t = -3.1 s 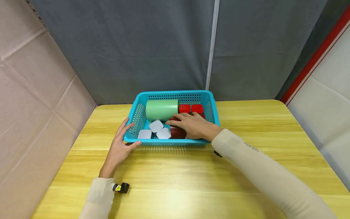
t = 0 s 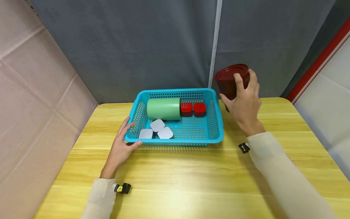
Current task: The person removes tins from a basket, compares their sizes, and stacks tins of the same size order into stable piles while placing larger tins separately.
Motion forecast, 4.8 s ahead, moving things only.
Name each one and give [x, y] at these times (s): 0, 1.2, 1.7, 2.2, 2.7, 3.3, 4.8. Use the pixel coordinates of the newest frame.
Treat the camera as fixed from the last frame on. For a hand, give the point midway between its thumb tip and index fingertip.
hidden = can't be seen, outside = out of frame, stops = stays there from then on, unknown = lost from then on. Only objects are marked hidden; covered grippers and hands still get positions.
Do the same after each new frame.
large dark red cylindrical tin: [232, 85] [242, 96] stops
right hand: [230, 83] [242, 91] [243, 90] [243, 90] [244, 89] [236, 85] [197, 94]

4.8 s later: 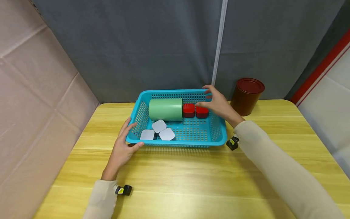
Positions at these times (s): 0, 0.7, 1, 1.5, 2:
right hand: [200, 95] [197, 101] [197, 103] [197, 105] [198, 107]

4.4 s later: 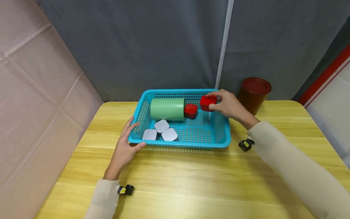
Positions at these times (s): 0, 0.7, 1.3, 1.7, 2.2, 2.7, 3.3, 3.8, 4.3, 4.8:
small red square tin: [208, 103] [224, 102] [239, 107] [241, 115] [241, 120] stops
right hand: [209, 101] [227, 100] [242, 105] [245, 113] [245, 119] [244, 120] [243, 121] [244, 115] [238, 105] [225, 96]

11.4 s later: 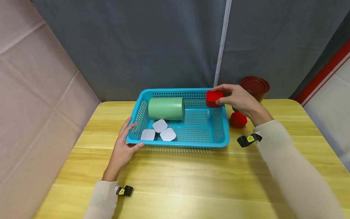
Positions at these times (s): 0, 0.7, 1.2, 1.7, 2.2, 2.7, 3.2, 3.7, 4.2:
small red square tin: [214, 99] [236, 105] [241, 111] [241, 113] stops
right hand: [215, 96] [237, 102] [243, 108] [243, 110] [244, 112] [243, 112] [243, 112] [246, 111] [241, 103]

